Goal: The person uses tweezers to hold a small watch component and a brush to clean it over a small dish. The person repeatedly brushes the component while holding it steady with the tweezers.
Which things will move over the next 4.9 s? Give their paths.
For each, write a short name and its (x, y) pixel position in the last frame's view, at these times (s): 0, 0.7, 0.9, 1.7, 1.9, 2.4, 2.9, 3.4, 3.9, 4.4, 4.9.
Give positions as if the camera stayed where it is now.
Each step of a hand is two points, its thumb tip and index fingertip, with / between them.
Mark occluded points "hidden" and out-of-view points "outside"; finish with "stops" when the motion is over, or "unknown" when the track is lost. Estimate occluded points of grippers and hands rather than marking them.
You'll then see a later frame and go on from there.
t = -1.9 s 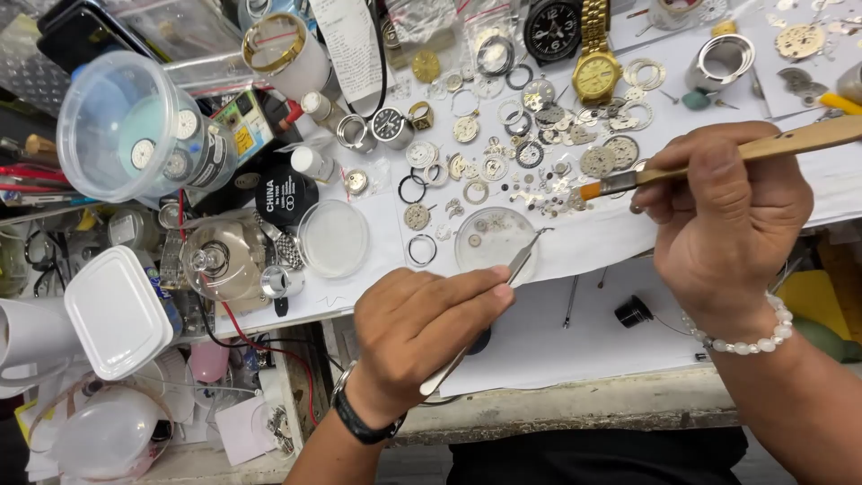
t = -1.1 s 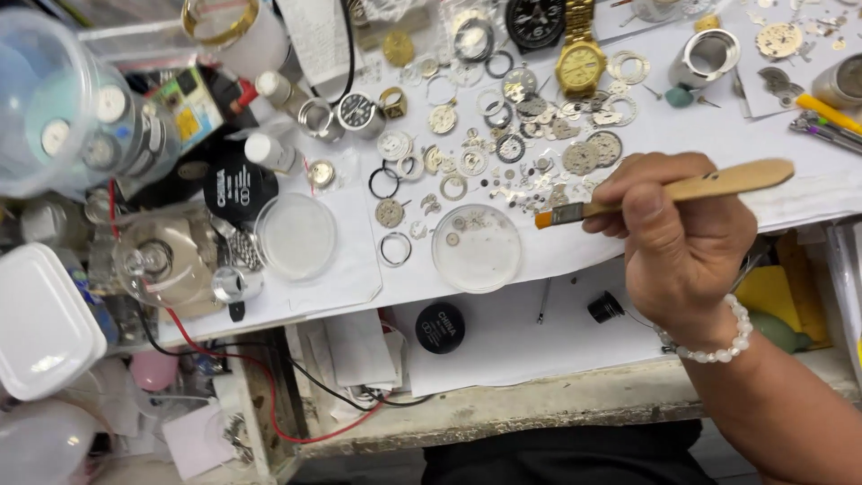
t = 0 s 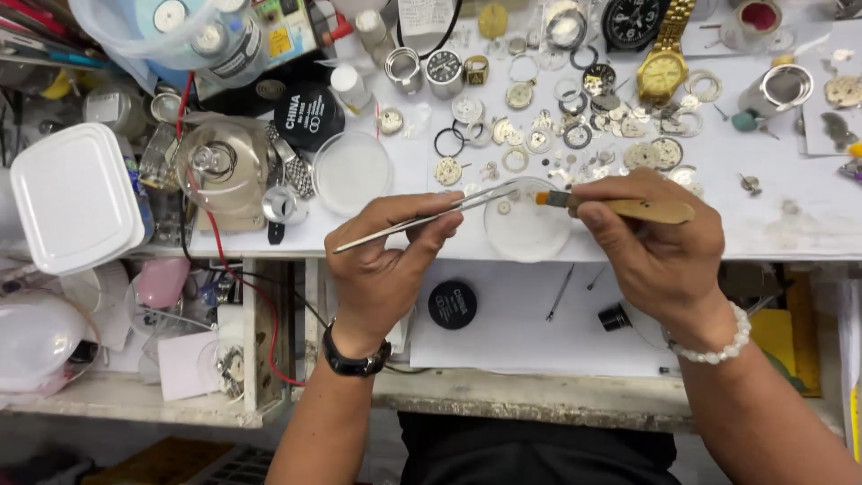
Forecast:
metal tweezers: (426, 220) (429, 239) (434, 237) (466, 233) (468, 235) (468, 236) (461, 236) (454, 237) (458, 237) (513, 223) (480, 225)
wooden-handled brush with orange bristles: (614, 206) (609, 224) (630, 233) (682, 240) (681, 240) (677, 239) (629, 218) (594, 196) (679, 192) (755, 201) (741, 210)
left hand: (455, 220)/(445, 200) (466, 238)/(447, 218) (469, 236)/(449, 217) (496, 234)/(484, 217) (499, 236)/(488, 221) (496, 235)/(486, 220) (490, 235)/(477, 221) (484, 236)/(470, 222) (488, 236)/(475, 221) (544, 225)/(534, 208) (511, 229)/(499, 207)
right hand: (585, 211)/(581, 189) (580, 218)/(585, 206) (601, 224)/(598, 216) (657, 229)/(642, 215) (653, 231)/(637, 212) (649, 230)/(645, 219) (594, 216)/(588, 205) (563, 196)/(566, 195) (655, 184)/(634, 187) (746, 188)/(702, 190) (737, 197)/(696, 200)

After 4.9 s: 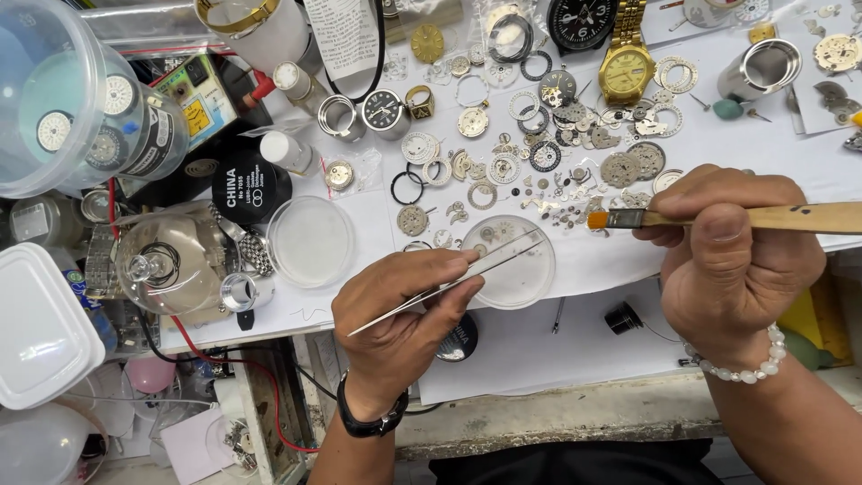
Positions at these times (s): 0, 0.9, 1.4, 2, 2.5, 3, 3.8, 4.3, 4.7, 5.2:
metal tweezers: (444, 286) (427, 299) (431, 300) (428, 300) (466, 267) (441, 280) (442, 297) (443, 302) (436, 298) (435, 297)
wooden-handled brush with orange bristles: (734, 218) (701, 237) (701, 238) (618, 249) (727, 199) (719, 212) (689, 238) (690, 239) (645, 255) (621, 245)
left hand: (480, 281)/(460, 264) (459, 290)/(444, 283) (461, 291)/(449, 286) (461, 293)/(446, 287) (503, 262)/(486, 250) (477, 275)/(460, 260) (473, 291)/(459, 285) (471, 293)/(460, 290) (464, 288)/(453, 288) (466, 286)/(452, 284)
right hand: (727, 209)/(681, 206) (704, 235)/(672, 221) (696, 235)/(658, 222) (575, 252)/(569, 238) (731, 187)/(680, 198) (708, 204)/(662, 207) (655, 233)/(627, 223) (656, 233)/(627, 226) (601, 258)/(588, 244) (584, 244)/(577, 240)

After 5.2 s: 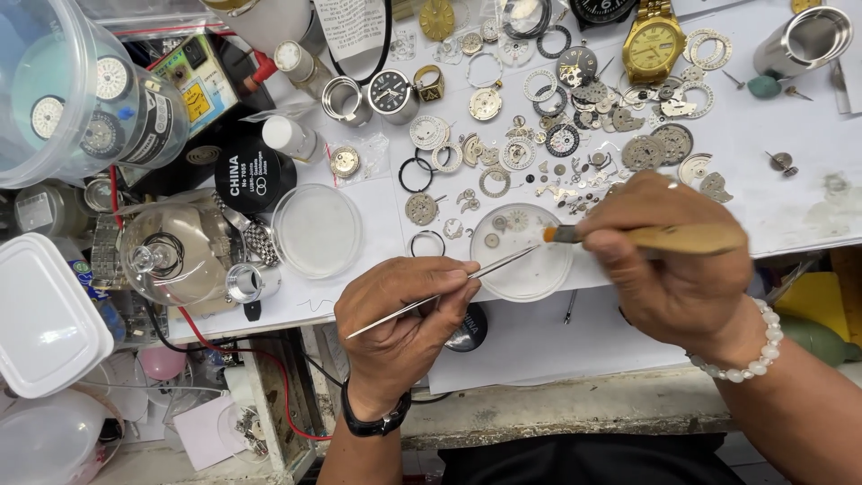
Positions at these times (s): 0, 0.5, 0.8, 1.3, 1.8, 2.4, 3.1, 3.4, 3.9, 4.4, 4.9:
metal tweezers: (444, 291) (479, 269) (433, 294) (435, 293) (439, 292) (452, 277) (447, 327) (444, 313) (443, 306) (486, 265) (445, 284)
wooden-handled brush with orange bristles: (644, 237) (746, 209) (691, 237) (632, 243) (632, 231) (733, 212) (668, 251) (613, 264) (596, 265) (756, 218) (721, 235)
left hand: (477, 280)/(462, 278) (515, 261)/(498, 249) (464, 283)/(449, 277) (468, 280)/(453, 280) (472, 278)/(458, 279) (491, 271)/(473, 260) (486, 312)/(474, 312) (480, 300)/(470, 297) (479, 293)/(468, 292) (526, 256)/(511, 245) (478, 288)/(463, 273)
right hand: (603, 236)/(595, 231) (715, 197)/(680, 195) (647, 232)/(631, 222) (590, 246)/(581, 230) (590, 238)/(585, 226) (695, 202)/(669, 199) (624, 251)/(600, 239) (567, 271)/(561, 266) (560, 271)/(561, 275) (735, 201)/(693, 201) (681, 225)/(647, 217)

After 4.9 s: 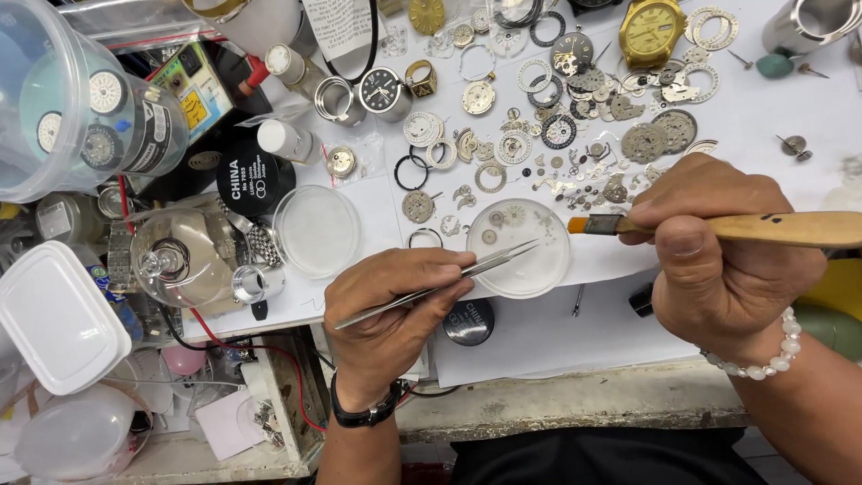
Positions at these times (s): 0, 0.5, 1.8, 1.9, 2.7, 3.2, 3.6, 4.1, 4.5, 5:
metal tweezers: (438, 284) (446, 283) (419, 297) (418, 298) (420, 296) (430, 296) (490, 251) (420, 282) (415, 285) (422, 283)
wooden-handled brush with orange bristles: (722, 228) (720, 229) (573, 205) (573, 196) (605, 241) (704, 221) (772, 197) (701, 224) (690, 224) (684, 231)
left hand: (472, 287)/(455, 273) (478, 283)/(465, 272) (453, 287)/(433, 285) (454, 287)/(431, 285) (459, 283)/(439, 282) (469, 283)/(449, 283) (531, 245)/(514, 238) (457, 271)/(437, 261) (449, 272)/(427, 268) (456, 270)/(436, 268)
right hand: (678, 218)/(646, 210) (667, 222)/(642, 212) (537, 220)/(554, 214) (536, 211)/(554, 207) (566, 250)/(559, 240) (667, 219)/(645, 216) (741, 186)/(698, 185) (655, 220)/(636, 202) (650, 217)/(633, 202) (643, 226)/(626, 208)

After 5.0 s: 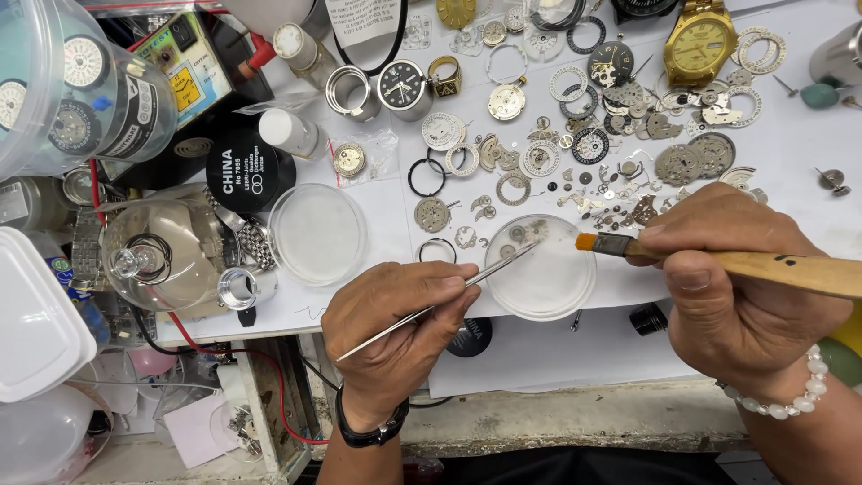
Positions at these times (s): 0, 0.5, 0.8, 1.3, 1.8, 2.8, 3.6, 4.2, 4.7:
metal tweezers: (439, 299) (449, 311) (458, 311) (459, 299) (434, 305) (437, 305) (441, 322) (446, 322) (525, 261)
wooden-handled brush with orange bristles: (727, 261) (655, 272) (742, 253) (780, 242) (742, 247) (747, 249) (623, 267) (789, 233) (861, 219)
left hand: (476, 286)/(457, 285) (486, 299)/(471, 298) (497, 299)/(482, 297) (496, 287)/(478, 276) (465, 295)/(447, 290) (467, 291)/(455, 292) (477, 313)/(462, 309) (484, 311)/(466, 310) (565, 254)/(554, 240)
right hand: (685, 254)/(660, 230) (602, 274)/(595, 260) (694, 241)/(671, 237) (746, 225)/(706, 219) (729, 238)/(693, 226) (718, 236)/(685, 226) (570, 268)/(576, 254) (779, 215)/(738, 208) outside/(784, 202)

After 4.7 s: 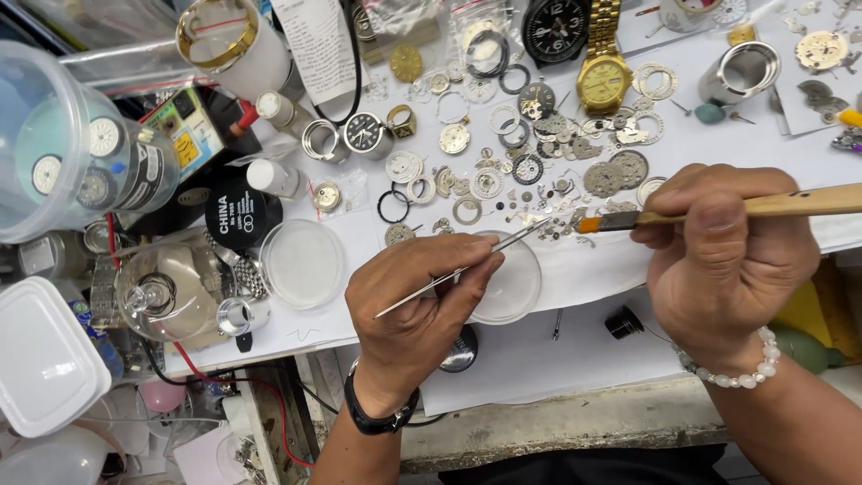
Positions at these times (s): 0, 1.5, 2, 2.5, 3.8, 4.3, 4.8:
metal tweezers: (463, 268) (411, 326) (427, 320) (393, 327) (392, 358) (405, 345) (423, 363)
wooden-handled brush with orange bristles: (727, 212) (586, 287) (670, 251) (610, 273) (584, 261) (553, 267) (630, 252)
small round watch gear: (466, 265) (466, 265) (466, 265) (466, 265) (480, 270) (483, 270) (470, 263)
left hand: (499, 260)/(483, 249) (439, 316)/(423, 315) (460, 306)/(445, 304) (425, 315)/(399, 307) (427, 339)/(402, 336) (439, 327)/(418, 323) (439, 347)/(440, 344)
right hand: (720, 197)/(677, 203) (537, 292)/(534, 275) (648, 241)/(629, 236) (563, 274)/(558, 251) (542, 255)/(544, 247) (519, 268)/(520, 251) (590, 249)/(579, 239)

